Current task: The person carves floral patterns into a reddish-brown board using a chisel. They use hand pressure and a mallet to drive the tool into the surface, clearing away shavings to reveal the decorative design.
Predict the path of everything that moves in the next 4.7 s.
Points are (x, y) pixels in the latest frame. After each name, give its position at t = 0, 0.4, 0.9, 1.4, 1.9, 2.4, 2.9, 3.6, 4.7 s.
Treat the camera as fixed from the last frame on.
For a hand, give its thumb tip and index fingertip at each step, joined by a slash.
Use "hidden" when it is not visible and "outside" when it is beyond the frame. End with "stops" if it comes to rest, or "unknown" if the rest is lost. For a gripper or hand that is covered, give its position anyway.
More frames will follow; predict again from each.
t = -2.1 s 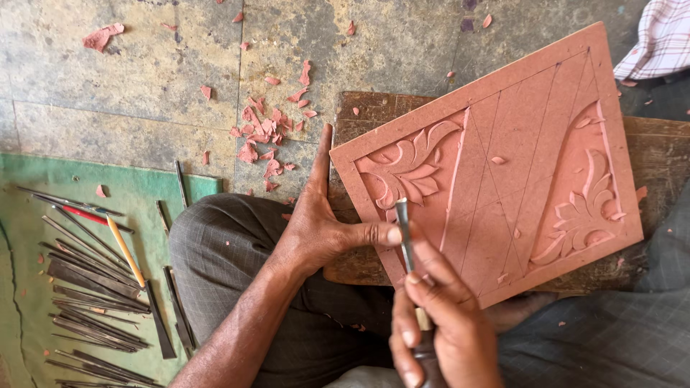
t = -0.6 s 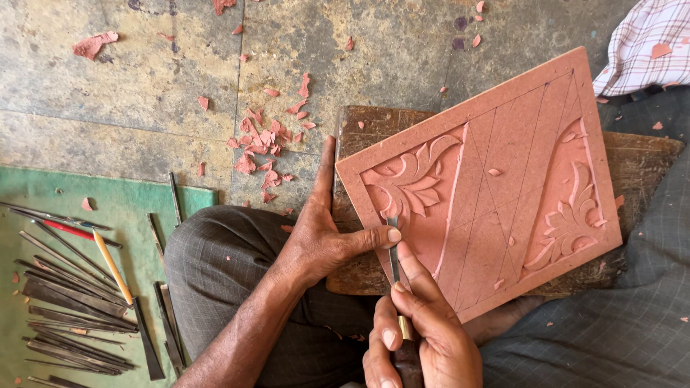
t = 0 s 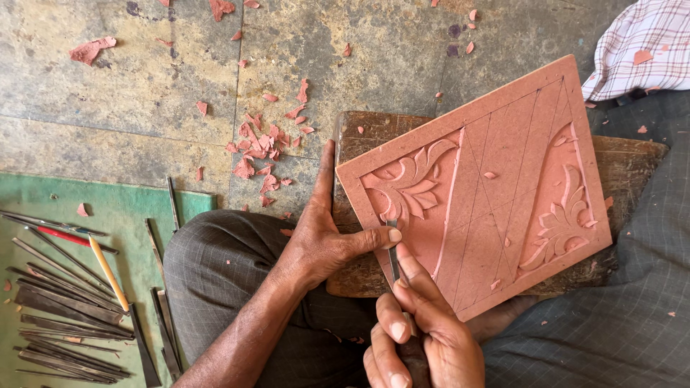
reddish-brown carved board: (478, 189) (474, 186) (480, 212) (507, 273) (439, 280) (412, 293) (467, 281) (476, 318) (467, 305)
dark-handled chisel with silver ferrule: (405, 318) (423, 303) (490, 263) (450, 369) (382, 372) (365, 387) (464, 335) (443, 385) (457, 346)
left hand: (394, 235)/(328, 142) (400, 223)/(331, 142) (423, 256)/(362, 167) (443, 306)/(377, 227) (374, 307)/(329, 226) (352, 316)/(296, 237) (421, 304)/(353, 231) (428, 333)/(368, 270) (423, 307)/(370, 259)
right hand: (407, 292)/(394, 241) (422, 279)/(404, 230) (475, 239)/(447, 202) (453, 348)/(442, 300) (385, 347)/(380, 298) (364, 363)/(358, 311) (446, 314)/(421, 279) (437, 366)/(427, 323) (445, 329)/(425, 295)

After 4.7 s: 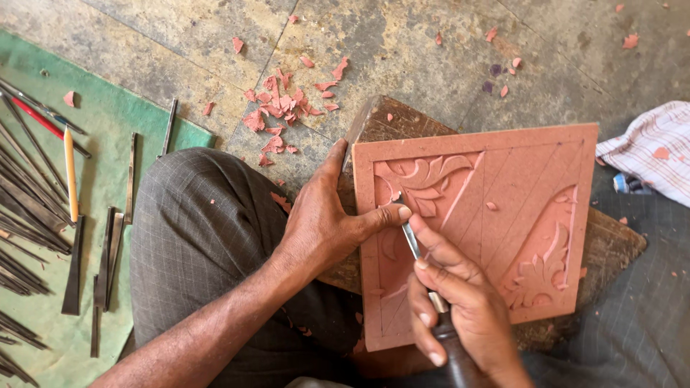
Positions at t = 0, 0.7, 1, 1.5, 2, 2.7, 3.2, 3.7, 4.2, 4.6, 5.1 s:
reddish-brown carved board: (474, 235) (459, 237) (456, 252) (450, 258) (451, 255) (459, 252) (470, 248) (479, 246) (477, 241) (479, 244) (482, 235)
dark-handled chisel with silver ferrule: (437, 300) (473, 246) (529, 277) (427, 311) (399, 309) (432, 297) (458, 279) (473, 244) (452, 281) (443, 285) (467, 253)
left hand: (405, 219)/(345, 141) (396, 214)/(337, 155) (360, 186)/(328, 156) (404, 260)/(327, 172) (401, 245)/(339, 174) (410, 235)/(353, 178) (422, 225)/(356, 177) (414, 201)/(346, 169) (424, 237)/(344, 160) (425, 228)/(357, 165) (427, 205)/(359, 162)
right hand: (426, 268)/(408, 218) (457, 214)/(433, 167) (506, 327)/(528, 226) (424, 344)/(439, 312) (389, 356)/(403, 321) (443, 335)/(446, 302) (473, 315)/(473, 283) (501, 279)/(492, 247) (449, 333)/(449, 291) (452, 328)/(456, 293) (490, 296)/(486, 265)

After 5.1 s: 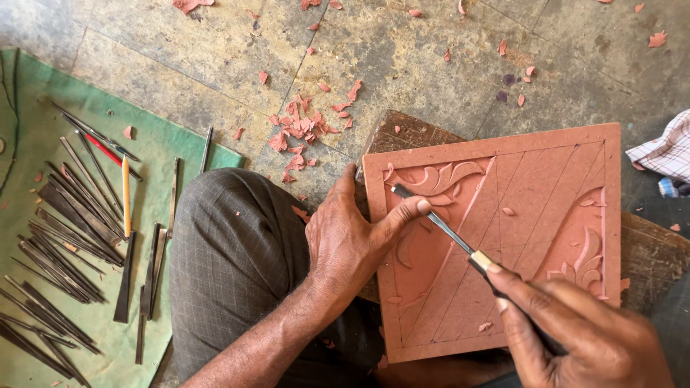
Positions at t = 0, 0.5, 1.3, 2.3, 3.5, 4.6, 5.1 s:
reddish-brown carved board: (494, 239) (506, 250) (473, 207) (464, 195) (465, 189) stops
dark-handled chisel with silver ferrule: (481, 262) (502, 211) (405, 308) (397, 298) (382, 292) stops
left hand: (429, 207)/(360, 167) (436, 232)/(353, 169) (391, 234)/(327, 133) (380, 208)/(330, 129) (379, 203)/(341, 119) (379, 205)/(336, 124) (383, 211)/(332, 123)
right hand: (510, 311)/(503, 275) (570, 243)/(546, 215) (412, 302)/(396, 257) (407, 280)/(391, 244) (390, 280)/(375, 241) (390, 278)/(379, 238) (384, 272)/(382, 234)

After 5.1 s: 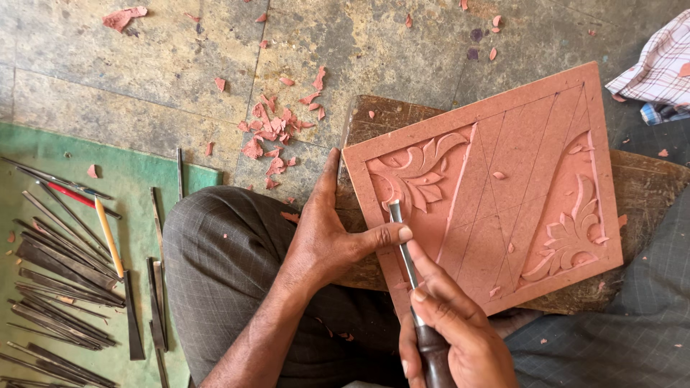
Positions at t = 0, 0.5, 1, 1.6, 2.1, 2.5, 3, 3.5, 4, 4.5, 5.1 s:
reddish-brown carved board: (486, 198) (488, 197) (498, 198) (518, 198) (517, 205) (518, 211) (526, 216) (516, 227) (501, 228) (509, 240) (530, 244)
dark-handled chisel with silver ferrule: (420, 307) (426, 296) (435, 306) (453, 302) (467, 288) (469, 296) (485, 294) (498, 292) (434, 324) (451, 320) (450, 329)
left hand: (407, 235)/(333, 149) (406, 222)/(332, 150) (414, 232)/(336, 149) (425, 234)/(338, 151) (425, 215)/(340, 153) (432, 229)/(332, 159) (436, 229)/(335, 164) (433, 257)/(341, 166) (412, 246)/(343, 161) (420, 254)/(339, 162) (424, 242)/(347, 161)
right hand: (420, 293)/(406, 249) (428, 280)/(407, 228) (438, 294)/(417, 251) (449, 291)/(429, 248) (460, 274)/(429, 228) (463, 283)/(439, 242) (474, 279)/(447, 240) (487, 267)/(444, 213) (445, 308)/(420, 263) (455, 295)/(429, 239) (451, 303)/(423, 248)

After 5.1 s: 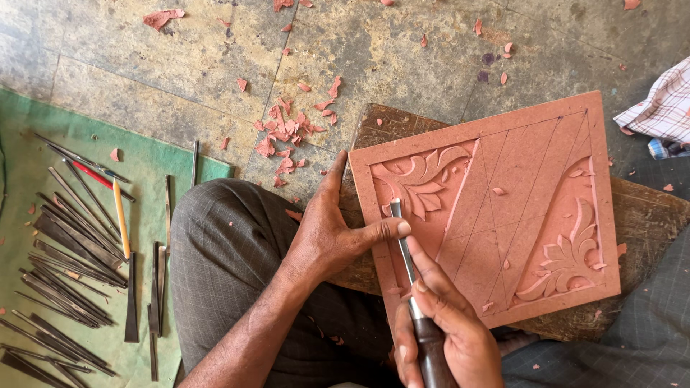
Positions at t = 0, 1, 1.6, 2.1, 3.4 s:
reddish-brown carved board: (487, 218) outside outside stops
dark-handled chisel with silver ferrule: (417, 305) outside outside outside outside
left hand: (404, 228)/(342, 152) (484, 305)/(457, 218) (630, 366)/(688, 335) (625, 368)/(676, 334) outside
right hand: (425, 288)/(406, 239) outside outside outside outside

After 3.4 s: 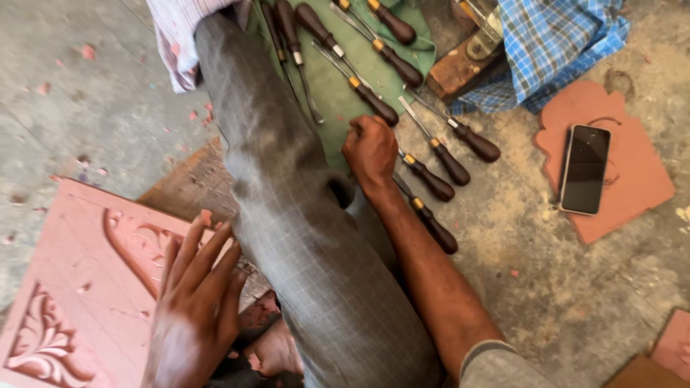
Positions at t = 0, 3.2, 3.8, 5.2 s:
reddish-brown carved board: (113, 296) (57, 337) (75, 321) (94, 311)
dark-handled chisel with brass ferrule: (415, 165) hidden (153, 291) (101, 318)
left hand: (236, 279)/(233, 252) outside (111, 361)/(119, 355) (51, 340)/(44, 365)
right hand: (352, 125)/(352, 120) (284, 178)/(275, 167) (240, 289)/(227, 281) (116, 316)/(71, 320)

